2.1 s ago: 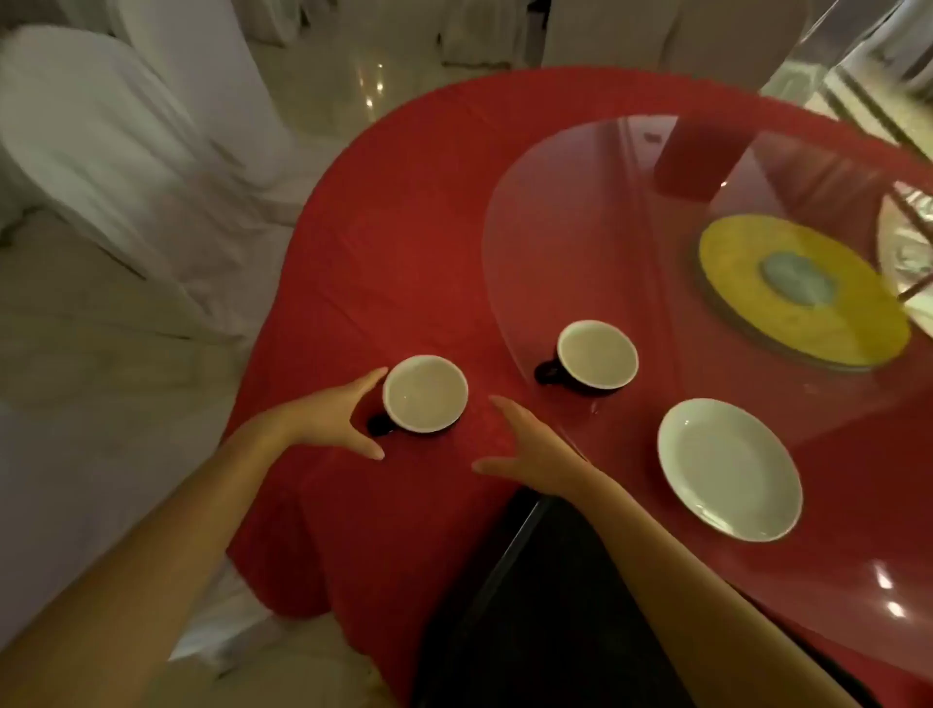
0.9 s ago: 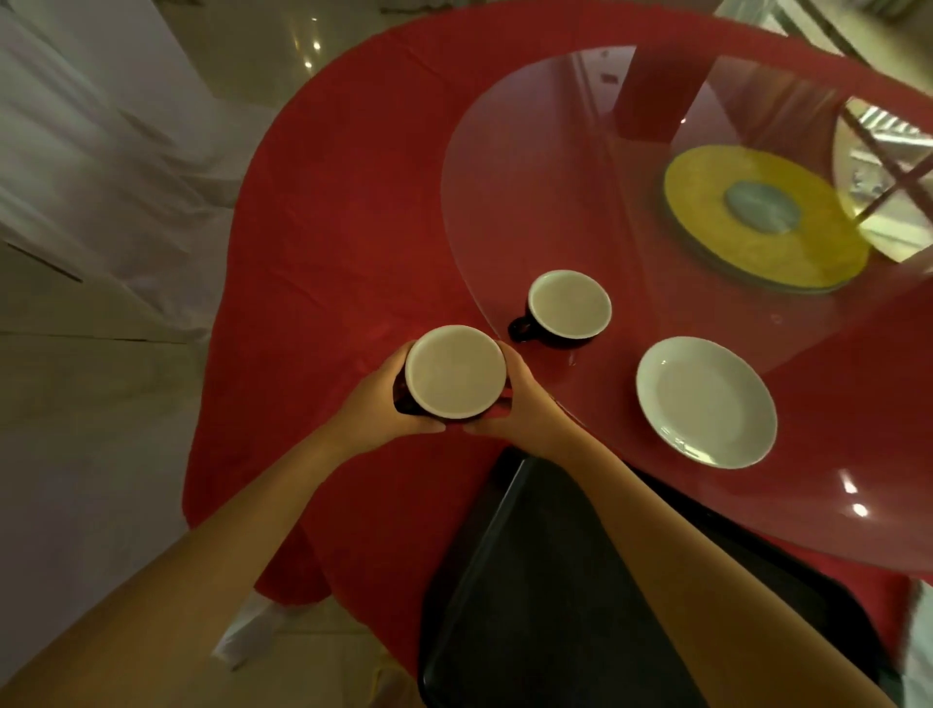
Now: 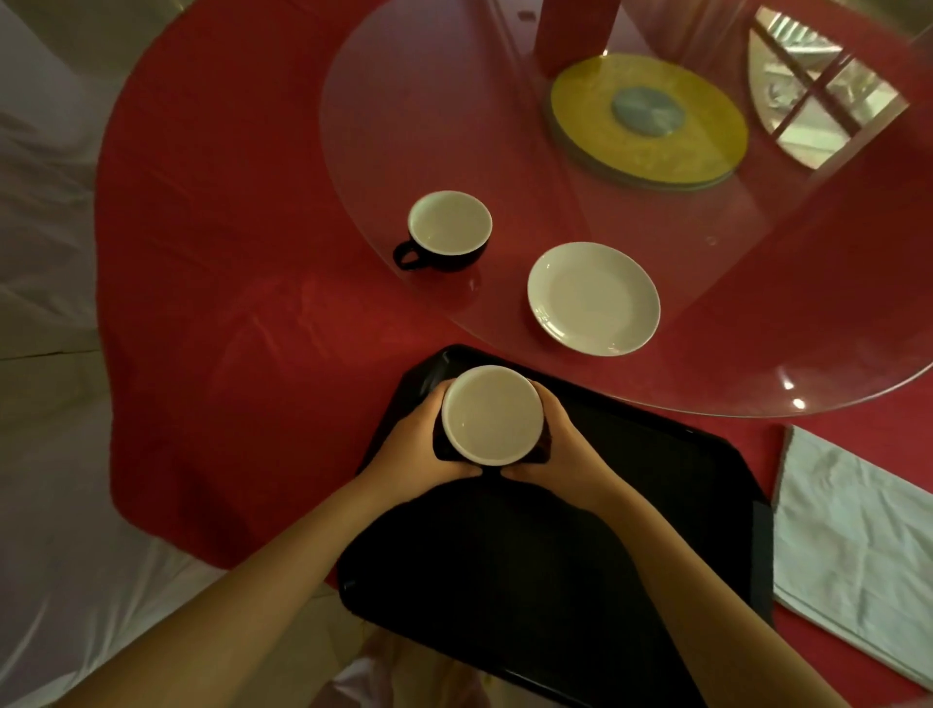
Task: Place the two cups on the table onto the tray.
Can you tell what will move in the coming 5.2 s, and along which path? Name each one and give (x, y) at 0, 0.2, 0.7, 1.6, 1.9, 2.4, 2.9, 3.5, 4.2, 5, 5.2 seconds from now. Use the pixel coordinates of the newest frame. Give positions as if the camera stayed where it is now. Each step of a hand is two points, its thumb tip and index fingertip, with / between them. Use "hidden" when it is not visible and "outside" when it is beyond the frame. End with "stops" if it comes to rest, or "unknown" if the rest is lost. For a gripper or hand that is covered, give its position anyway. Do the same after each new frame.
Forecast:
black cup with white interior: (448, 229) (448, 229) (448, 229) (448, 229) (451, 225) (453, 228) (490, 241) (525, 372) (498, 560) stops
left hand: (487, 470)/(471, 375) (496, 477)/(483, 386) (484, 485)/(472, 383) (439, 270)/(398, 203) (445, 262)/(422, 202) (448, 265)/(435, 208) (478, 284)/(474, 217) (514, 432)/(496, 333) (489, 622)/(461, 508) (425, 558)/(429, 486) (450, 484)/(461, 445)
right hand: (498, 473)/(518, 378) (506, 478)/(523, 386) (533, 464)/(539, 373) (478, 280)/(506, 220) (460, 272)/(489, 216) (456, 270)/(490, 216) (486, 289)/(526, 230) (518, 435)/(562, 345) (494, 625)/(535, 524) (527, 602)/(551, 504) (570, 553)/(587, 484)

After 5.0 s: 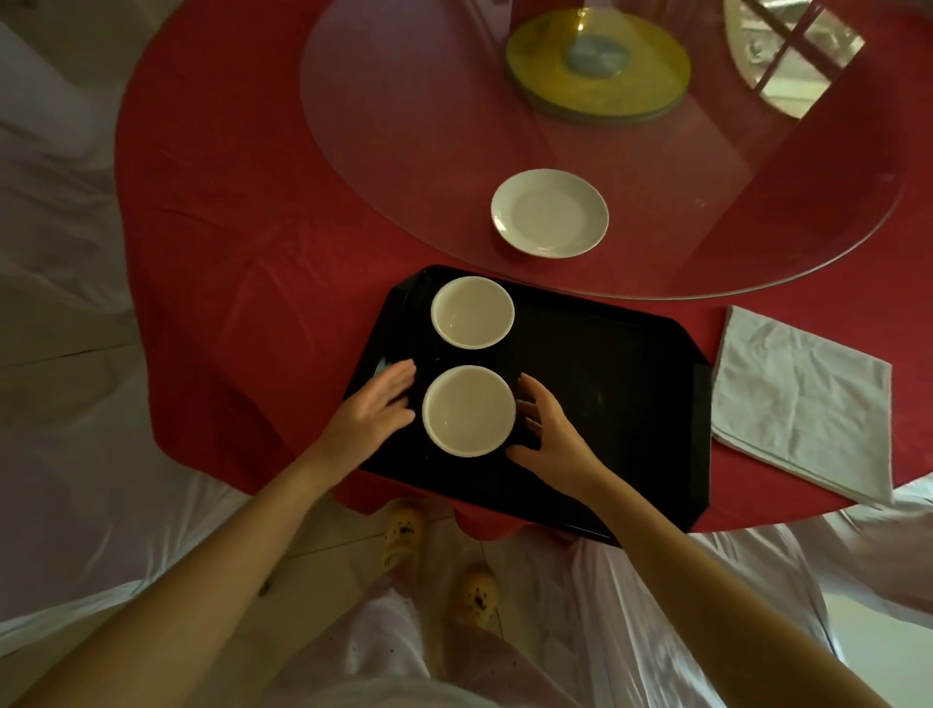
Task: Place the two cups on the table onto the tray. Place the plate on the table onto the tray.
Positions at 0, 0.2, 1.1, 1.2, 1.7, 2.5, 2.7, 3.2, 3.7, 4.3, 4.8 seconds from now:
small white plate: (550, 213) (550, 213) (552, 213) (553, 215) (550, 223) (580, 233) (599, 250) (618, 348) (605, 371) (606, 369) (624, 377)
left hand: (414, 411)/(414, 360) (425, 343)/(433, 316) (532, 227)/(518, 191) (524, 220)/(509, 184) (497, 212)/(502, 191) (522, 228)/(529, 193) (540, 246)/(552, 208) (566, 353)/(561, 309) (550, 380)/(544, 337) (562, 384)/(544, 347) (665, 341)/(678, 320)
right hand: (503, 448)/(518, 374) (534, 406)/(547, 354) (624, 270)/(650, 248) (614, 263)/(643, 241) (584, 243)/(605, 214) (624, 261)/(638, 216) (645, 279)/(662, 232) (679, 375)/(679, 317) (662, 400)/(662, 347) (659, 387)/(664, 360) (745, 366)/(749, 343)

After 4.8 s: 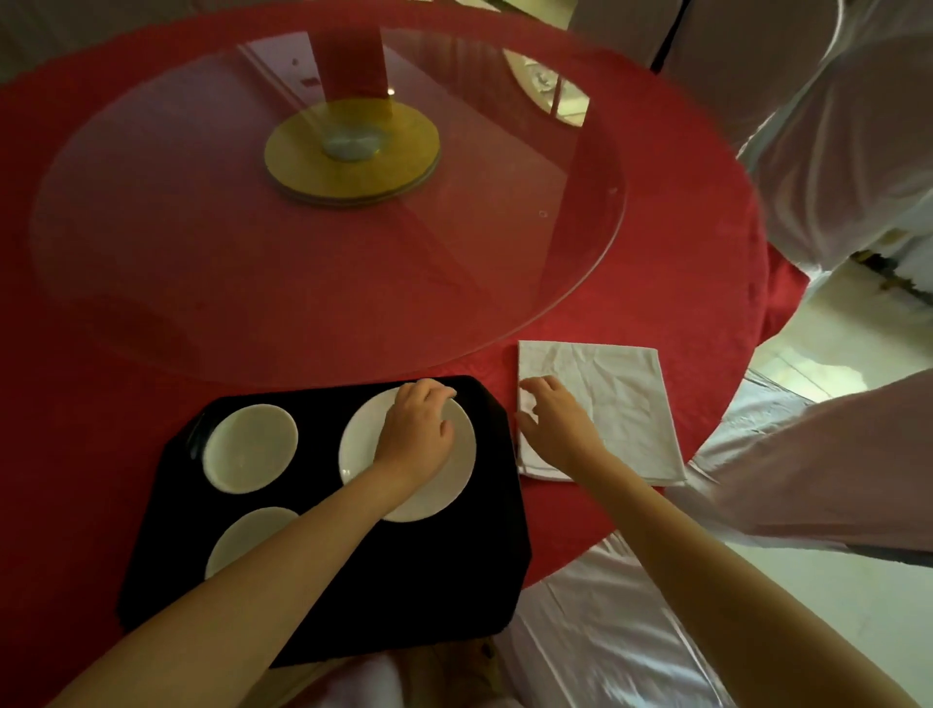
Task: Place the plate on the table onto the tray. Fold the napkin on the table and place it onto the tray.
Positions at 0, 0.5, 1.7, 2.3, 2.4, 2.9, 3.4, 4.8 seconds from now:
white cloth napkin: (605, 409) (595, 405) (579, 417) (568, 398) (562, 401) (552, 407) (554, 423) (550, 424)
left hand: (441, 413)/(451, 386) (579, 466)/(592, 441) (608, 357)/(612, 368) (563, 338)/(573, 337) (542, 343)/(555, 340) (522, 336)/(531, 338) (588, 397)/(605, 378) (586, 365)/(598, 332)
right hand: (520, 410)/(522, 383) (620, 483)/(615, 451) (648, 431)/(648, 420) (562, 444)/(563, 429) (555, 453)/(554, 441) (531, 469)/(529, 452) (532, 489)/(525, 456) (569, 475)/(591, 440)

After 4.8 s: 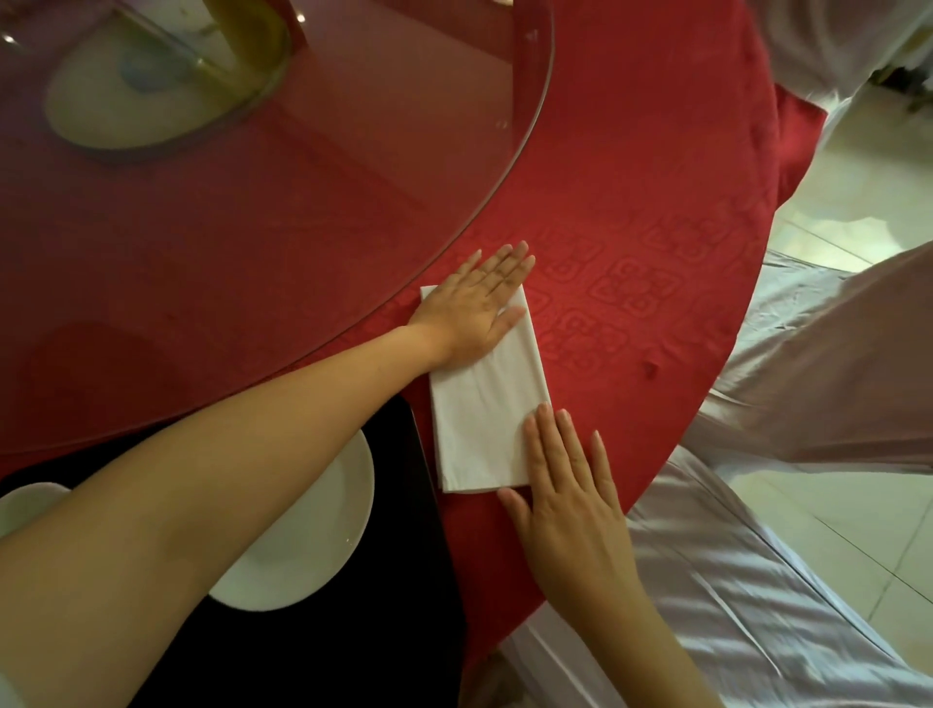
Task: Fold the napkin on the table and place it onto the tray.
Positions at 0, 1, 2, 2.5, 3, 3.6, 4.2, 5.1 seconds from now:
white cloth napkin: (487, 394) (479, 387) (491, 393) (502, 398) (513, 399) (533, 399) (577, 244) (544, 423)
left hand: (517, 304)/(526, 251) (506, 270)/(485, 283) (523, 274)/(506, 268) (461, 383)/(413, 322) (476, 404)/(448, 371) (503, 380)/(476, 348) (520, 322)/(534, 286) (506, 404)/(484, 374)
right hand: (504, 479)/(534, 415) (529, 433)/(540, 404) (549, 436)/(555, 433) (557, 402)/(561, 410) (546, 374)/(540, 394) (580, 356)/(560, 370) (666, 298)/(638, 298) (588, 373)/(601, 418)

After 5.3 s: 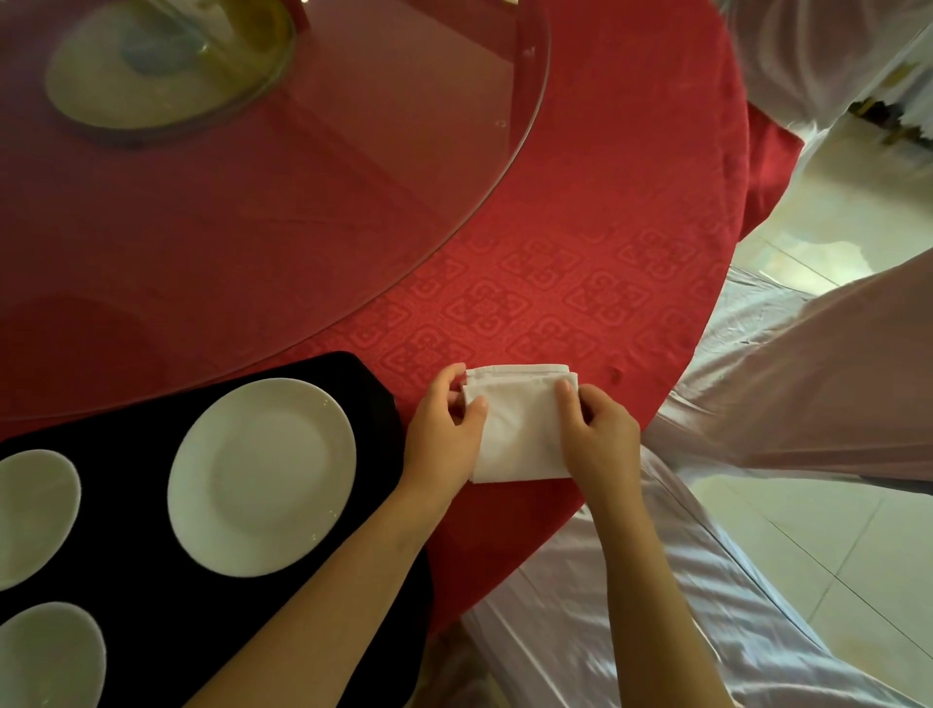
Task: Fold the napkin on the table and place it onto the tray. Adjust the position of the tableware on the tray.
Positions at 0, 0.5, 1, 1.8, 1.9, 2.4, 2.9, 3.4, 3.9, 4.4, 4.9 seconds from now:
white cloth napkin: (519, 423) (520, 416) (523, 416) (525, 416) (524, 415) (509, 428) (469, 424) (310, 628) (317, 613) (303, 633) (298, 635)
left hand: (481, 393)/(467, 360) (483, 363)/(486, 375) (495, 376)/(490, 342) (496, 377)/(502, 345) (514, 358)/(521, 344) (543, 394)/(526, 402) (434, 377)/(446, 380) (214, 651)/(231, 601) (220, 664)/(242, 605) (223, 614)/(158, 556) (221, 559)/(198, 514)
right hand: (564, 378)/(576, 428) (573, 362)/(575, 386) (562, 376)/(560, 351) (590, 371)/(604, 328) (624, 409)/(621, 386) (553, 476)/(559, 467) (512, 446)/(498, 447) (340, 641)/(339, 612) (332, 629)/(347, 600) (329, 549)/(347, 504) (326, 510)/(344, 447)

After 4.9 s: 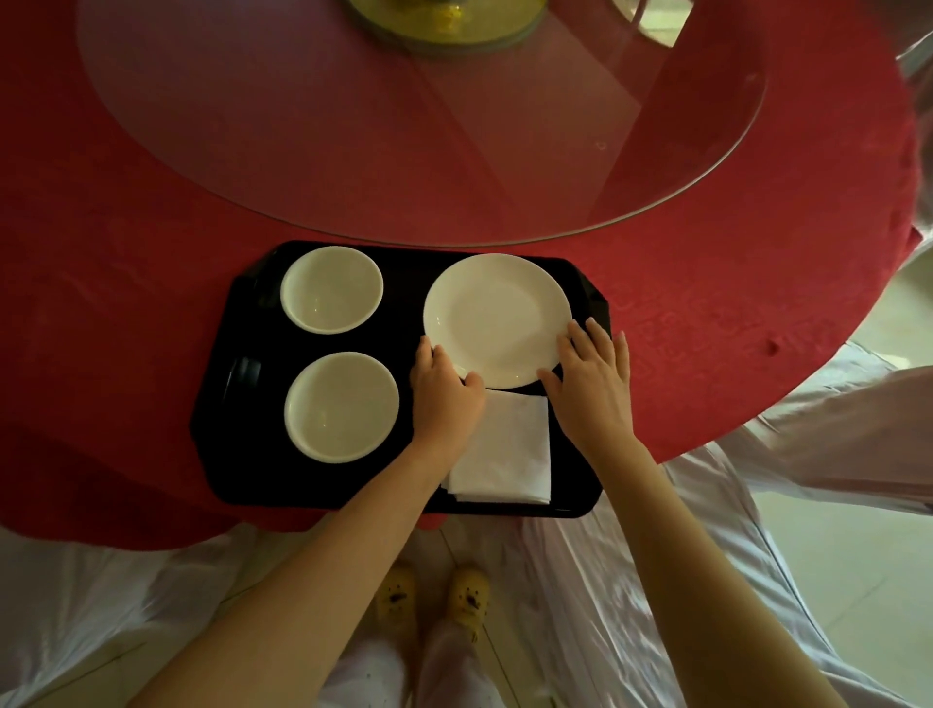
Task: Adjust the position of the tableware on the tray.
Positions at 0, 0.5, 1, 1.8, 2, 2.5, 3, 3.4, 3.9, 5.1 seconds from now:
left hand: (468, 372)/(442, 340) (474, 465)/(448, 393) (477, 465)/(447, 399) (304, 477)/(257, 428) (313, 465)/(276, 413) (259, 434)/(271, 370) (217, 356)/(232, 309) (305, 344)/(286, 292) (284, 311)/(303, 260) (274, 398)/(283, 379)
right hand: (542, 367)/(564, 327) (517, 452)/(544, 393) (517, 464)/(546, 404) (394, 371)/(389, 352) (387, 383)/(371, 372) (371, 418)/(377, 399) (400, 377)/(413, 363) (370, 284)/(365, 283) (381, 304)/(375, 276) (382, 385)/(378, 384)

